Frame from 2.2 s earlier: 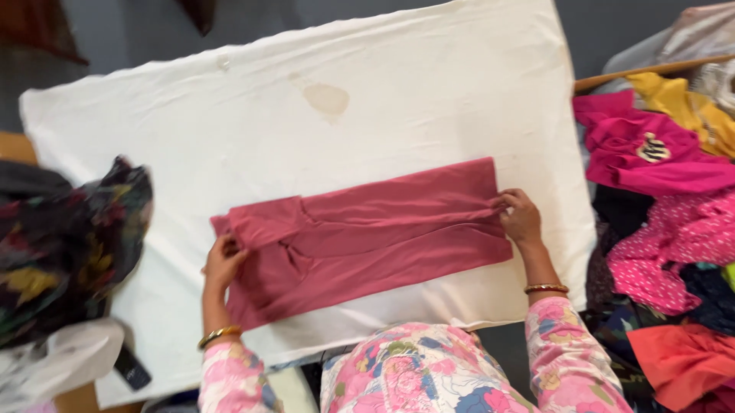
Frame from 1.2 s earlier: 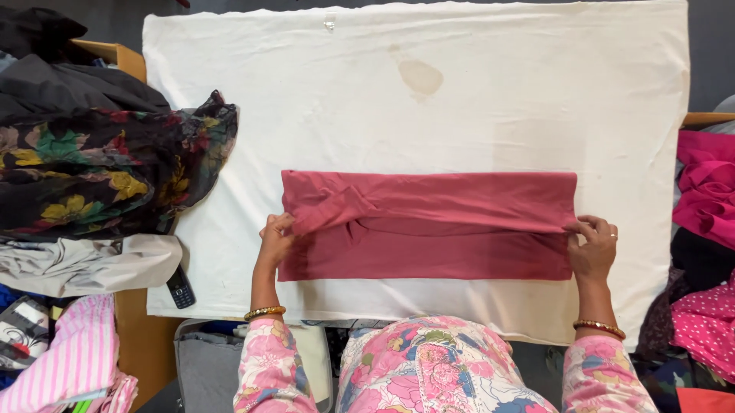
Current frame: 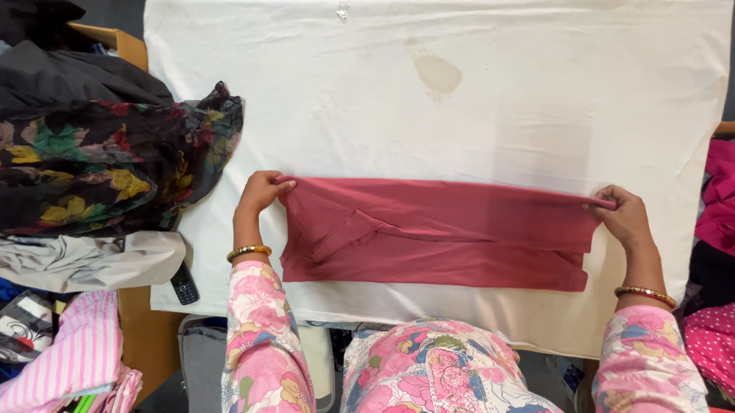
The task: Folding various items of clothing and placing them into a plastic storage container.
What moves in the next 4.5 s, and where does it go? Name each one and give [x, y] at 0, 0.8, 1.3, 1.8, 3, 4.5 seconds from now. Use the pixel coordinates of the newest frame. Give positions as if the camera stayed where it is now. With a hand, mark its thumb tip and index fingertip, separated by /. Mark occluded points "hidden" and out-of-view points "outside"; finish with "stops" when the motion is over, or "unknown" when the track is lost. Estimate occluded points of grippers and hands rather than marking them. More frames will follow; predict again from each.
dusty pink T-shirt: [439, 233] [416, 227] [416, 222] [434, 211] [384, 224] [383, 229]
left hand: [294, 185]/[285, 190] [343, 244]/[337, 227] [346, 261]/[354, 241] [298, 259]/[297, 248] [374, 246]/[372, 239] [516, 257]/[534, 244]
right hand: [586, 207]/[595, 210] [547, 246]/[541, 233] [552, 241]/[548, 226] [474, 247]/[462, 237] [536, 245]/[547, 239] [547, 243]/[550, 236]

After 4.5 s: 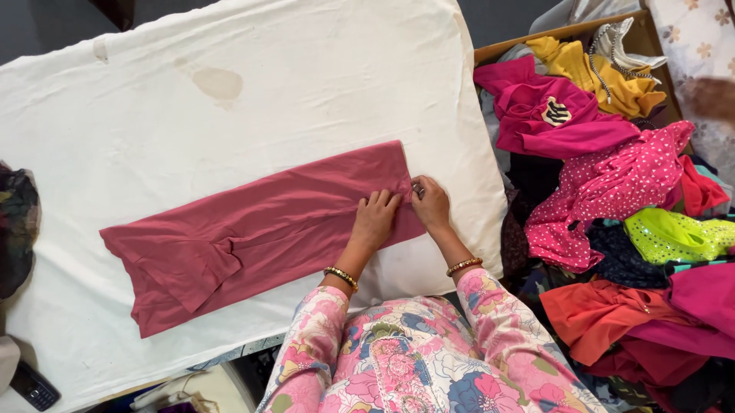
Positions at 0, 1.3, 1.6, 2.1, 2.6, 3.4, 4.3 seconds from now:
dusty pink T-shirt: [266, 235] [239, 253] [245, 247] [241, 251] [250, 255] [203, 276] [210, 278]
left hand: [390, 214]/[399, 195] [337, 228]/[326, 201] [342, 238]/[322, 211] [375, 250]/[375, 227] [375, 255]/[375, 249] [251, 305]/[251, 299] [188, 324]/[163, 332]
right hand: [413, 191]/[413, 183] [331, 219]/[321, 200] [325, 210]/[317, 192] [336, 174]/[339, 155] [355, 173]/[330, 169] [228, 206]/[216, 208] [157, 245]/[149, 243]

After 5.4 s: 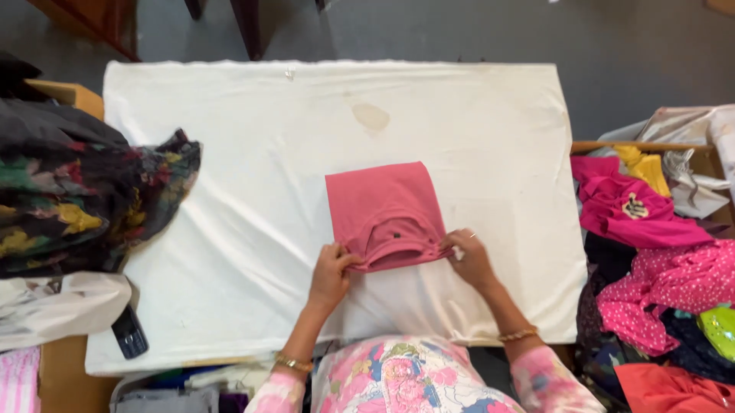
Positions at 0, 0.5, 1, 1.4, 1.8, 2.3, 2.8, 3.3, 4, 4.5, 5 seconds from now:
left hand: [347, 269]/[360, 259] [341, 249]/[345, 238] [348, 244]/[337, 226] [344, 185]/[328, 171] [341, 180]/[329, 162] [350, 260]/[335, 245] [352, 258]/[347, 261] [357, 268]/[346, 271] [346, 263]/[348, 279] [347, 265]/[348, 266] [353, 258]/[353, 260]
right hand: [448, 253]/[443, 247] [443, 240]/[443, 230] [434, 236]/[437, 236] [426, 178]/[433, 167] [425, 174]/[427, 166] [443, 246]/[449, 239] [441, 245]/[440, 249] [432, 260]/[445, 262] [436, 254]/[439, 258] [434, 253]/[440, 255] [428, 260]/[426, 225]

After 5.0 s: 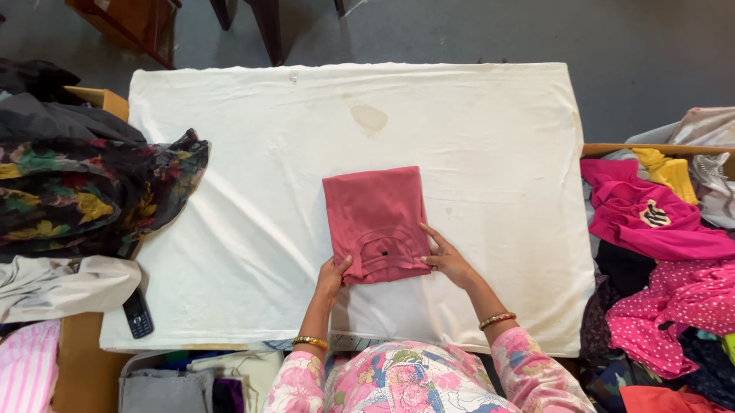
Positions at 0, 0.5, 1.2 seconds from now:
dusty pink T-shirt: [377, 225] [340, 253] [284, 143]
left hand: [351, 256]/[352, 259] [283, 247]/[298, 240] [237, 185]/[223, 174]
right hand: [423, 258]/[422, 224] [397, 250]/[384, 226] [336, 193]/[337, 169]

